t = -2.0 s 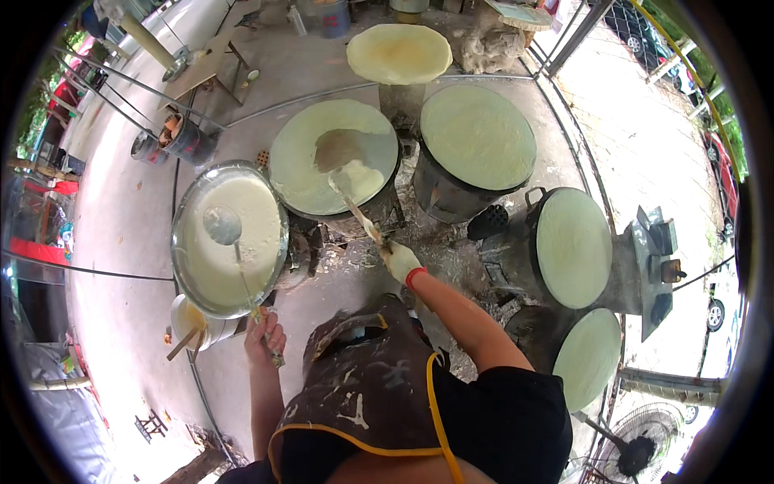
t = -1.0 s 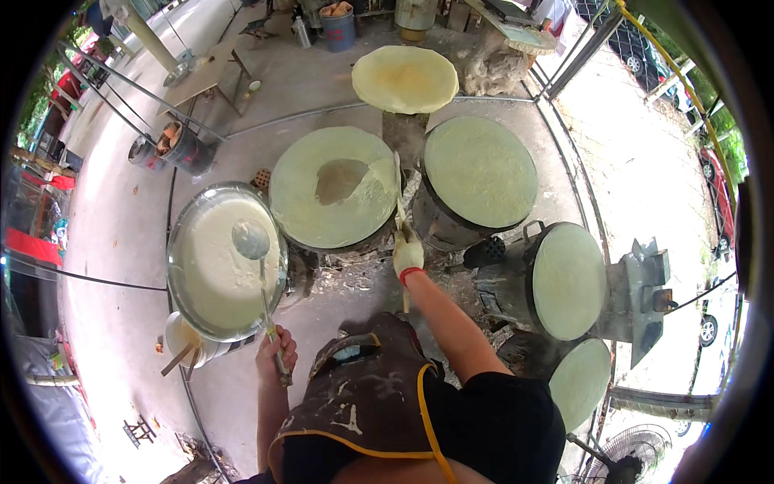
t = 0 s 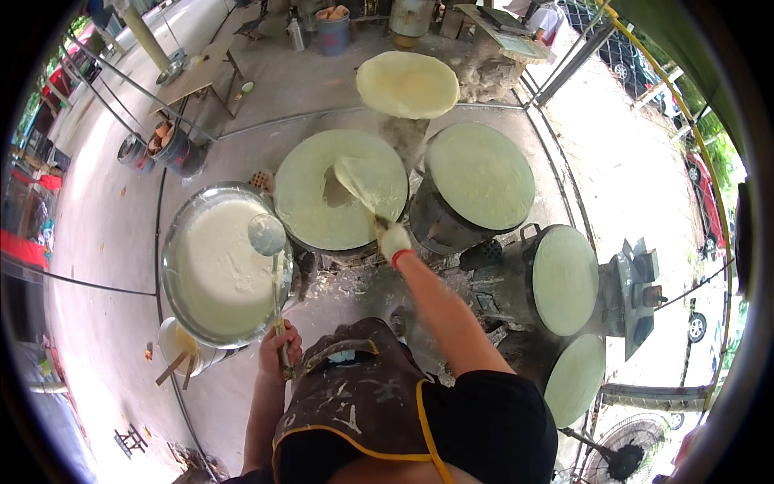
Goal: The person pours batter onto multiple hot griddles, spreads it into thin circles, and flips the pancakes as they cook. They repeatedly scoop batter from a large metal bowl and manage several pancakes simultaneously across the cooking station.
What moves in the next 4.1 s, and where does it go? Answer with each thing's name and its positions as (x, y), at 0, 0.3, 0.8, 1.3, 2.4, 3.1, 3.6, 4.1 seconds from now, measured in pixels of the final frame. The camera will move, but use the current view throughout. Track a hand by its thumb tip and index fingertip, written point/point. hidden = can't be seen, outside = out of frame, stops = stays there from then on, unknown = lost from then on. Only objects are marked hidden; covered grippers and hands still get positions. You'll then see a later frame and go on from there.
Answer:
long-handled metal ladle: (275, 271) (298, 272) (313, 269) (304, 240) (510, 444) (518, 478) (518, 461) (508, 471)
long wooden spreader stick: (368, 206) (361, 197) (365, 202) (375, 248) outside outside outside outside
large thin round pancake: hidden hidden hidden hidden (510, 480) (508, 480) outside outside
left hand: (289, 334)/(287, 326) (314, 329)/(313, 321) (332, 308)/(330, 319) (314, 273)/(314, 280) (478, 451)/(479, 451) (497, 480)/(496, 480) (497, 464)/(497, 462) (499, 464)/(496, 466)
right hand: (379, 224)/(381, 221) (382, 209)/(384, 206) (384, 210)/(383, 208) (378, 254)/(374, 255) outside outside outside outside

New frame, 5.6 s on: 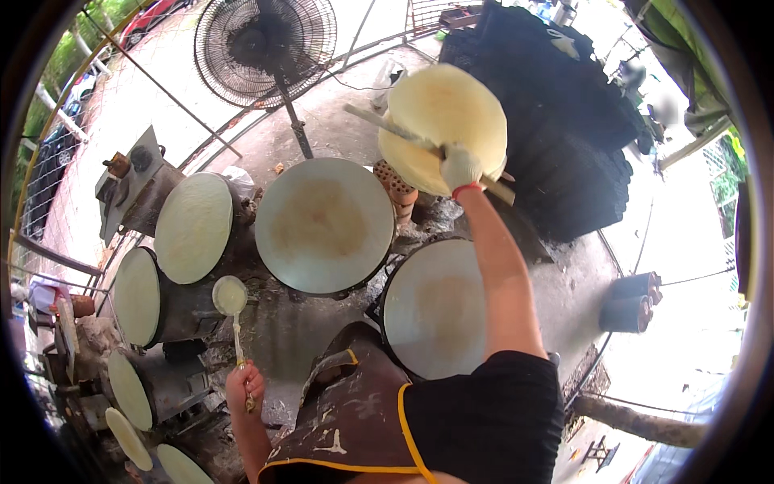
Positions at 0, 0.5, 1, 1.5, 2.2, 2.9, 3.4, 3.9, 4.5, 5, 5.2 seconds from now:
long-handled metal ladle: (236, 327) (208, 375) outside outside outside (395, 439) (479, 327) (463, 285) (430, 264) (406, 277) (394, 280)
long wooden spreader stick: (427, 145) (351, 180) (250, 475) outside outside (416, 424) (500, 361) (473, 353) (478, 346) (457, 314) (470, 313)
large thin round pancake: (444, 126) (440, 142) stops
left hand: (246, 366)/(248, 362) (232, 406)/(235, 409) outside outside outside (389, 468)/(384, 470) (452, 359)/(449, 351) (423, 300)/(426, 294) (373, 280)/(395, 266) (340, 298)/(365, 284) (337, 315)/(350, 297)
right hand: (445, 153)/(444, 151) (370, 201)/(370, 184) (261, 470)/(263, 465) outside outside (451, 434)/(443, 421) (486, 379)/(493, 370) (464, 363)/(467, 358) (471, 351)/(475, 344) (461, 336)/(458, 327) (465, 334)/(466, 325)

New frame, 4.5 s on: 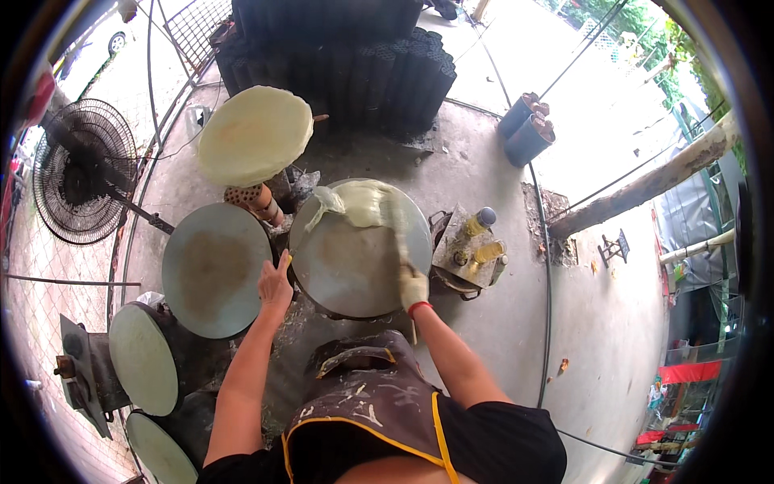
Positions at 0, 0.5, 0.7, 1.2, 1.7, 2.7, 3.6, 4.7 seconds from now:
long-handled metal ladle: (310, 227) (299, 252) (290, 262) (259, 276) (320, 309) (331, 340) (252, 415) (386, 366)
long wooden spreader stick: (404, 254) (364, 245) (375, 236) (373, 250) (389, 212) (424, 285) (364, 328) (410, 322)
left hand: (280, 277)/(285, 252) (267, 310)/(273, 283) (276, 325)/(271, 302) (301, 326)/(304, 328) (347, 361)/(340, 362) (355, 394)/(345, 389) (290, 458)/(287, 449) (416, 416)/(411, 408)
right hand: (402, 263)/(401, 255) (382, 258)/(375, 254) (386, 254)/(381, 248) (397, 255)/(390, 253) (390, 229)/(387, 231) (435, 293)/(425, 292) (360, 329)/(353, 331) (431, 329)/(430, 326)

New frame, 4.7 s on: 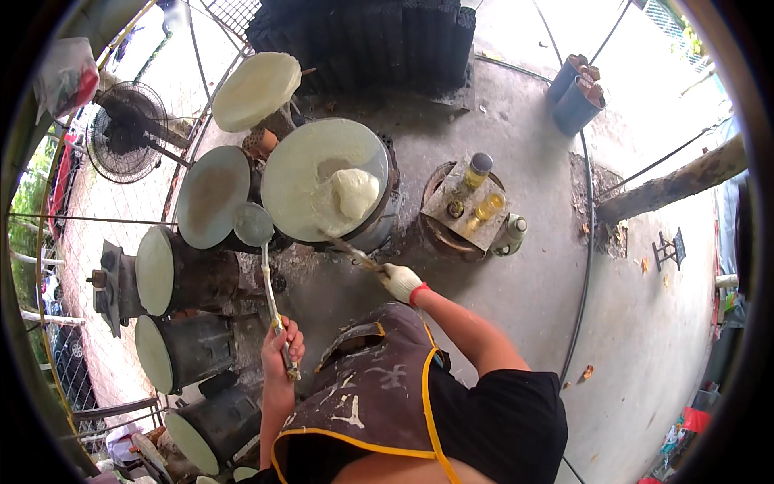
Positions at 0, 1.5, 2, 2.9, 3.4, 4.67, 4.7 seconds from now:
long-handled metal ladle: (265, 266) (291, 257) (296, 222) (203, 174) (208, 176) (174, 213) (175, 211)
long wooden spreader stick: (360, 258) (362, 181) (361, 223) (275, 196) (244, 195) (222, 187) (233, 186)
left hand: (281, 330)/(285, 324) (303, 293)/(301, 296) (307, 252)/(306, 258) (210, 213)/(209, 213) (203, 206)/(203, 200) (169, 245)/(167, 229) (168, 246)/(166, 231)
right hand: (382, 271)/(386, 268) (373, 190)/(372, 191) (373, 237)/(370, 231) (274, 206)/(280, 198) (242, 203)/(248, 202) (226, 192)/(232, 189) (230, 188)/(236, 184)

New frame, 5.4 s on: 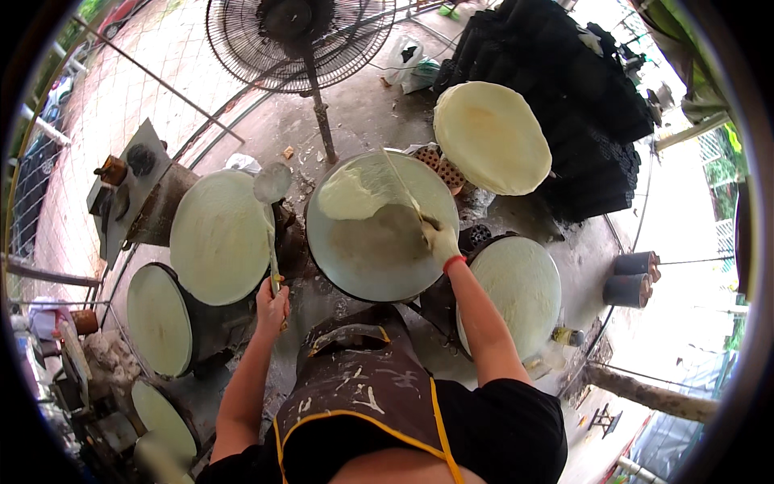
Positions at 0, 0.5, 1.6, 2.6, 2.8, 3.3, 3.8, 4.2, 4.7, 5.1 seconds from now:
long-handled metal ladle: (270, 227) (277, 253) (314, 305) (217, 334) (231, 343) (323, 355) (324, 340) (302, 333) (324, 322) (337, 335)
long wooden spreader stick: (415, 206) (374, 242) (400, 286) (359, 312) (368, 322) (423, 285) (441, 259) (415, 288) (432, 273) (408, 257)
left hand: (283, 286)/(283, 280) (297, 318)/(291, 309) (294, 370)/(290, 354) (228, 391)/(232, 380) (245, 396)/(247, 387) (327, 413)/(331, 403) (323, 403)/(326, 391) (298, 389)/(302, 378) (315, 381)/(318, 372) (336, 378)/(338, 375)
right hand: (423, 221)/(418, 216) (402, 250)/(400, 252) (414, 302)/(413, 303) (354, 322)/(353, 322) (360, 332)/(360, 332) (423, 307)/(426, 306) (438, 273)/(443, 269) (412, 297)/(413, 286) (428, 287)/(430, 279) (414, 276)/(412, 273)

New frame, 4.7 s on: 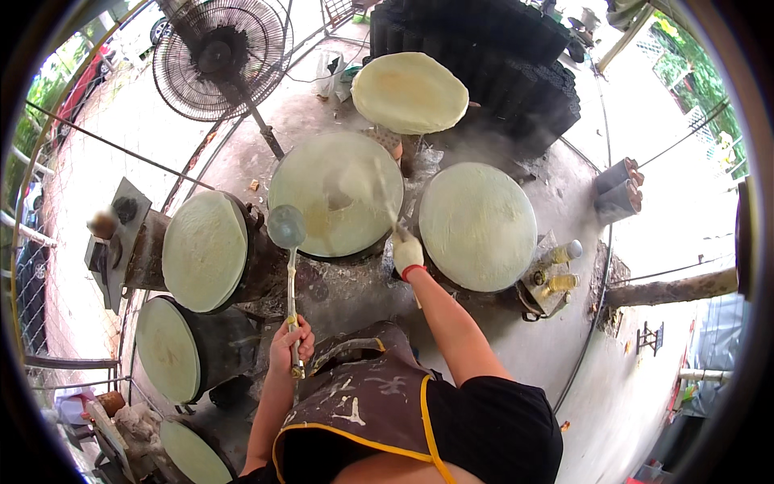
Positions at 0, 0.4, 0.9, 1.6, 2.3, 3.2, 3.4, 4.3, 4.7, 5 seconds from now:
long-handled metal ladle: (291, 266) (310, 283) (320, 246) (270, 305) (157, 421) (145, 404) (138, 379) (179, 317) (213, 271) (221, 279)
long wooden spreader stick: (394, 220) (368, 214) (392, 254) (359, 264) (159, 293) (218, 212) (228, 192) (314, 23) (378, 97) (367, 96)
large thin round pancake: (167, 350) (167, 350) (167, 350) (167, 350) (167, 350) (183, 268) (203, 254) (290, 112) (404, 59) (404, 73)
large thin round pancake: (204, 250) (204, 250) (204, 250) (204, 250) (204, 250) hidden hidden (307, 116) (409, 79) (410, 93)
left hand: (297, 329)/(299, 320) (320, 326)/(322, 324) (342, 281)/(338, 284) (290, 339)/(292, 338) (180, 435)/(179, 431) (161, 420)/(160, 414) (155, 400)/(155, 393) (198, 340)/(199, 333) (226, 306)/(229, 296) (235, 316)/(238, 308)
right hand: (395, 233)/(396, 228) (378, 227)/(378, 228) (397, 262)/(396, 265) (358, 269)/(354, 260) (165, 302)/(170, 293) (217, 230)/(223, 228) (240, 211)/(252, 206) (322, 48)/(325, 47) (396, 96)/(395, 96) (375, 98)/(377, 97)

